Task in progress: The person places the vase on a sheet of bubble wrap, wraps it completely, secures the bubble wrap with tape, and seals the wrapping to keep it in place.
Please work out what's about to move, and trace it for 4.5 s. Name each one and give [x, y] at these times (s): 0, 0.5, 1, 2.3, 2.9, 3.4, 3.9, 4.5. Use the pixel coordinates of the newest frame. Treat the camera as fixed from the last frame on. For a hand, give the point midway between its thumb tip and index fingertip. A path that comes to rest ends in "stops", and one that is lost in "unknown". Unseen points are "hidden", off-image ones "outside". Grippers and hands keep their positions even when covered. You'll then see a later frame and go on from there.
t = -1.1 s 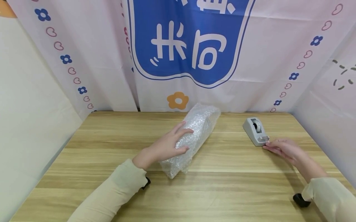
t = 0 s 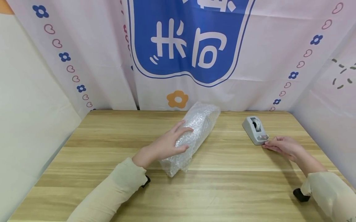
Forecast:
piece of clear tape: [266, 141] [266, 143] [254, 130] [198, 132] [197, 134] [197, 135] stops
right hand: [263, 145] [261, 145] [249, 134] [194, 134] [195, 136] [197, 138] [195, 139] [198, 142]

